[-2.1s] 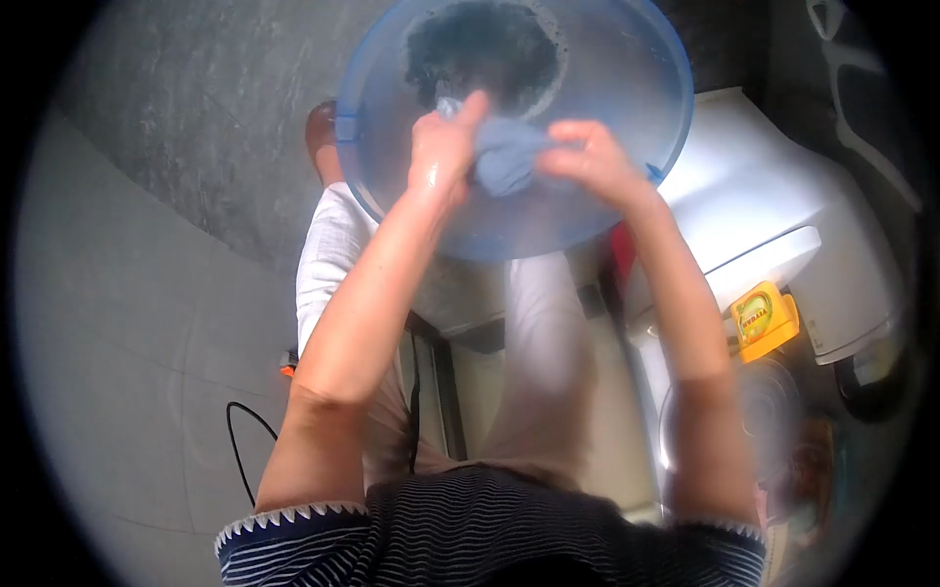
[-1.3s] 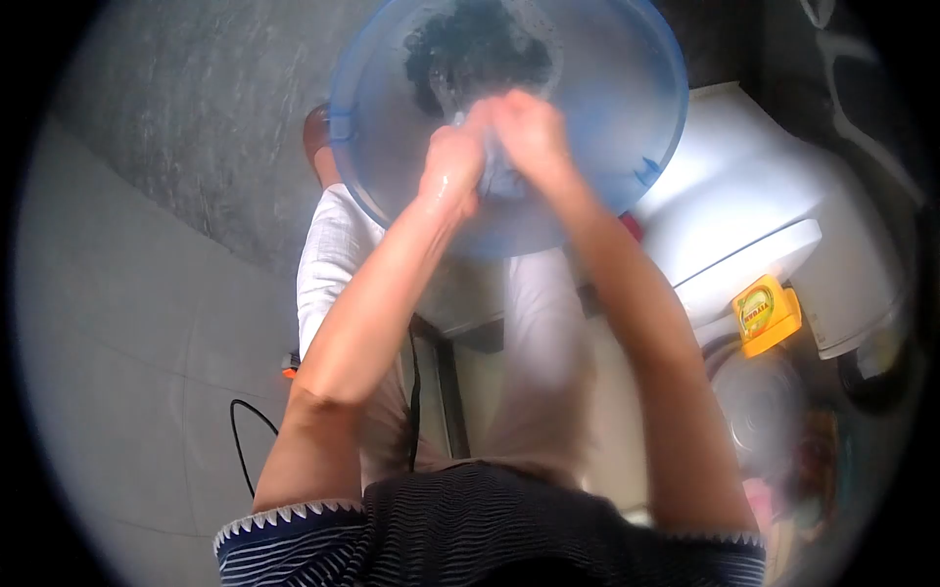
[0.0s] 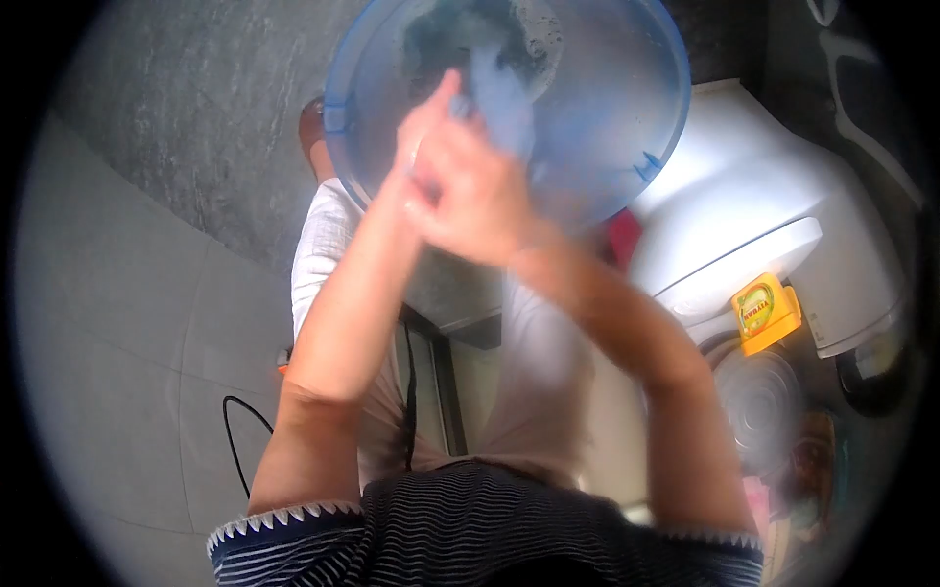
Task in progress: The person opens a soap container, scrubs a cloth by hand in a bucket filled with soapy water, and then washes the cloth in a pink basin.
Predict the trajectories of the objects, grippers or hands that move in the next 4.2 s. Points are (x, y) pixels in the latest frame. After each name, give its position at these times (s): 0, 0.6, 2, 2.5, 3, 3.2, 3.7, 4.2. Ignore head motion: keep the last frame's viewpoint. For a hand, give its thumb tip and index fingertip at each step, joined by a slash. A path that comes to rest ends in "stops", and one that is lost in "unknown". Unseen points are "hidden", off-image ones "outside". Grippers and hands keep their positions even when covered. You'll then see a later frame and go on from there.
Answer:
light blue cloth: (499, 106) (528, 126) (495, 119) (499, 98) (503, 128) (501, 114) (495, 144) (501, 137)
left hand: (441, 86)/(457, 103) (521, 120)/(512, 126) (450, 106)/(469, 114) (485, 107)/(491, 117) (483, 140)/(494, 116) (471, 85)/(481, 87) (469, 93)/(479, 99) (478, 79)/(501, 107)
right hand: (448, 145)/(443, 135) (552, 48)/(539, 64) (450, 113)/(456, 119) (481, 150)/(479, 132) (540, 132)/(522, 113) (536, 110)/(527, 96) (457, 84)/(461, 91) (501, 84)/(506, 69)

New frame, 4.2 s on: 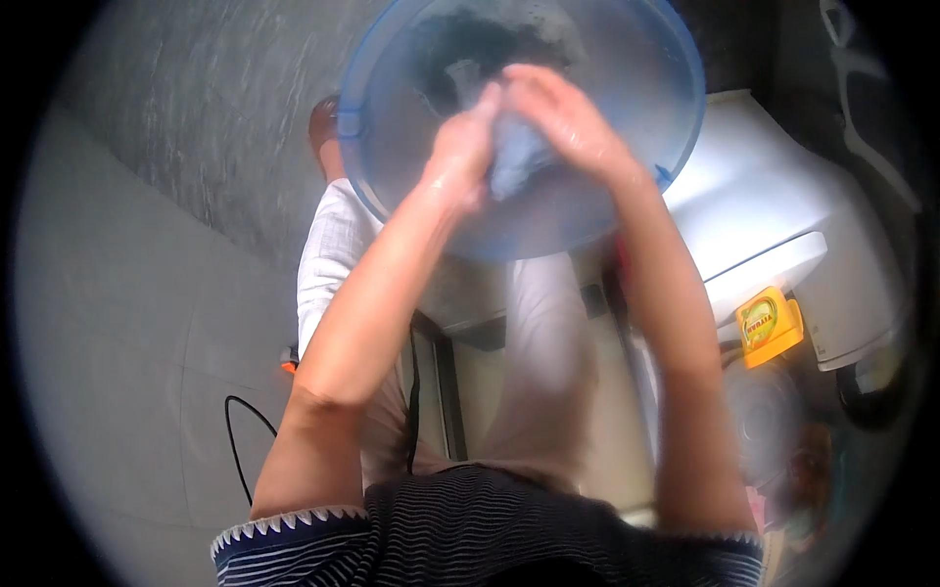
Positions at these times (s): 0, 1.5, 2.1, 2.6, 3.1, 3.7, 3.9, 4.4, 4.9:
light blue cloth: (513, 147) (510, 118) (481, 45) (478, 46) (523, 110) (522, 146) (508, 123) (503, 120) (518, 154)
left hand: (491, 87)/(513, 115) (480, 119)/(495, 127) (467, 47)/(431, 48) (488, 38)/(486, 44) (494, 134)/(506, 90) (473, 125)/(473, 105) (461, 101)/(461, 85) (457, 101)/(475, 106) (515, 106)/(514, 120)
right hand: (515, 94)/(519, 78) (465, 146)/(477, 147) (493, 38)/(504, 35) (465, 43)/(478, 45) (537, 134)/(532, 128) (564, 177)/(559, 157) (534, 109)/(524, 90) (455, 128)/(468, 130) (517, 81)/(529, 97)

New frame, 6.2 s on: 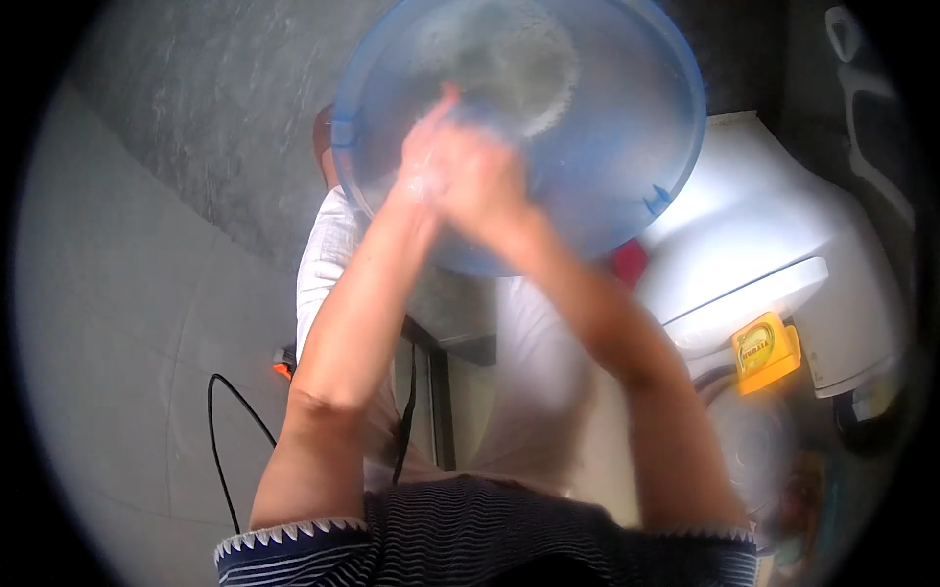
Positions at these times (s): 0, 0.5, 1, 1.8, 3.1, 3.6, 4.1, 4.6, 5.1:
light blue cloth: (488, 125) (504, 137) (500, 122) (511, 131) (512, 78) (471, 127) (481, 144) (482, 132) (493, 150)
left hand: (448, 99)/(467, 111) (512, 127)/(504, 139) (452, 96)/(463, 89) (448, 134)/(465, 129) (448, 106)/(459, 116) (462, 140)/(474, 134) (434, 101)/(426, 92) (447, 107)/(462, 114) (471, 114)/(480, 108)
right hand: (427, 150)/(444, 148) (515, 74)/(523, 88) (542, 153)/(534, 138) (451, 134)/(455, 137) (478, 82)/(482, 76) (452, 131)/(468, 130) (516, 180)/(515, 165) (445, 154)/(446, 135) (511, 103)/(512, 127)

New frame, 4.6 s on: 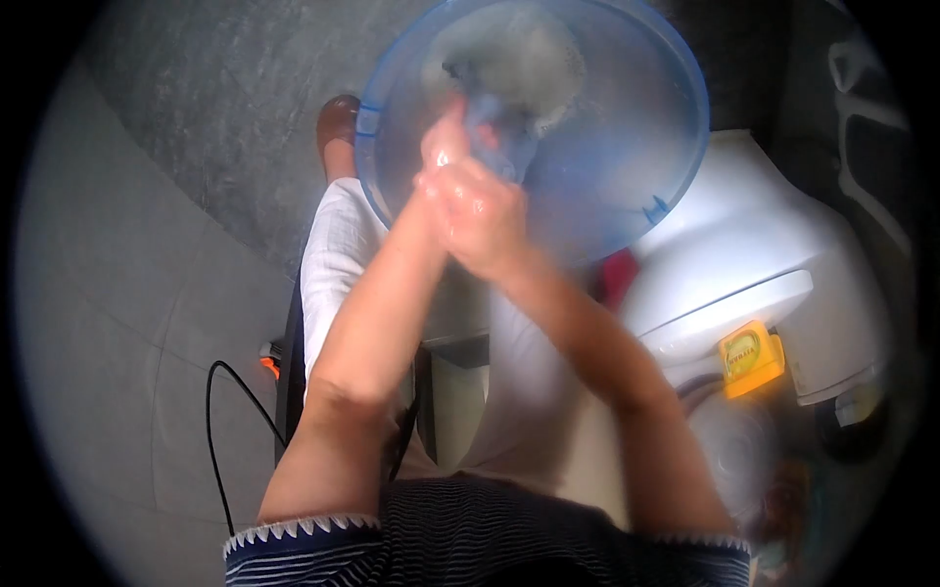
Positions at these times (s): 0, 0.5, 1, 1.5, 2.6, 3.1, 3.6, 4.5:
light blue cloth: (499, 135) (506, 153) (576, 173) (533, 167) (512, 151) (508, 157) (519, 148) (507, 70)
left hand: (464, 108)/(477, 116) (488, 116)/(496, 111) (497, 172)/(501, 148) (489, 101)/(492, 105) (473, 81)/(480, 83) (481, 123)/(498, 128) (498, 151)/(508, 156) (475, 42)/(461, 50)
right hand: (466, 153)/(468, 135) (527, 110)/(525, 133) (659, 178)/(643, 202) (582, 198)/(574, 180) (539, 192)/(531, 179) (476, 145)/(485, 149) (499, 162)/(502, 179) (521, 57)/(525, 53)

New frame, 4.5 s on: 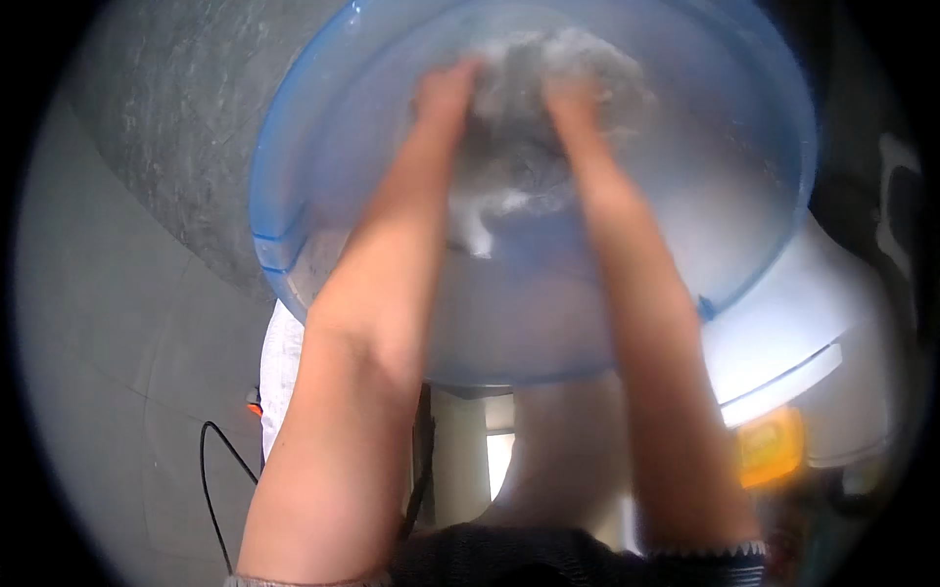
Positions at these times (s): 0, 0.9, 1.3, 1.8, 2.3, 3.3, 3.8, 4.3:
light blue cloth: (514, 100) (552, 115) (505, 230) (534, 242) (529, 209) (499, 254) (526, 226) (530, 230)
left hand: (472, 61)/(455, 72) (490, 80)/(507, 80) (488, 207)/(496, 222) (474, 170)/(479, 163) (480, 198)/(500, 199) (550, 265)/(529, 240) (453, 162)/(449, 176) (459, 170)/(453, 169)
right hand: (533, 83)/(538, 76) (476, 127)/(486, 124) (527, 152)/(537, 156) (572, 243)/(560, 209) (461, 247)/(478, 217) (545, 307)/(496, 212) (607, 241)/(596, 185) (611, 277)/(593, 216)

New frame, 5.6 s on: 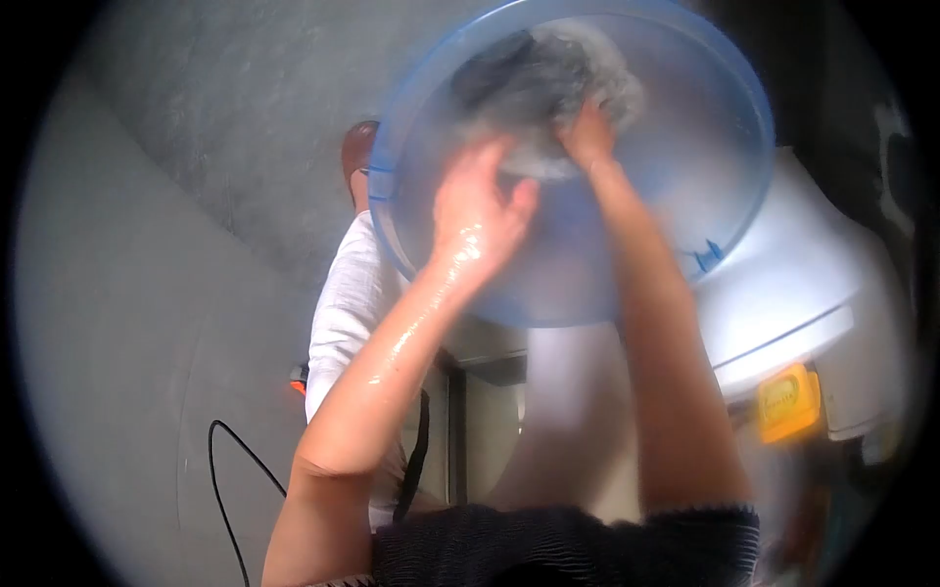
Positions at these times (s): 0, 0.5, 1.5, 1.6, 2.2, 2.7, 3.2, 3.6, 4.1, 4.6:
light blue cloth: (532, 85) (540, 183) (536, 99) (568, 123) (521, 165) (533, 72) (520, 161) (533, 168) (552, 190) (516, 170)
left hand: (527, 180)/(500, 137) (495, 131)/(513, 142) (540, 150)/(509, 132) (531, 151)/(506, 138) (501, 165)/(516, 165) (500, 130)/(472, 122) (506, 133)/(519, 146) (504, 134)/(515, 145) (497, 130)/(508, 134) (498, 150)/(517, 153)
right hand: (557, 128)/(582, 95) (510, 240)/(510, 228) (550, 109)/(567, 104) (564, 100)/(570, 94) (502, 150)/(511, 146) (570, 93)/(589, 87) (514, 231)/(517, 219) (543, 136)/(541, 142) (585, 228)/(564, 204) (527, 154)/(526, 165)

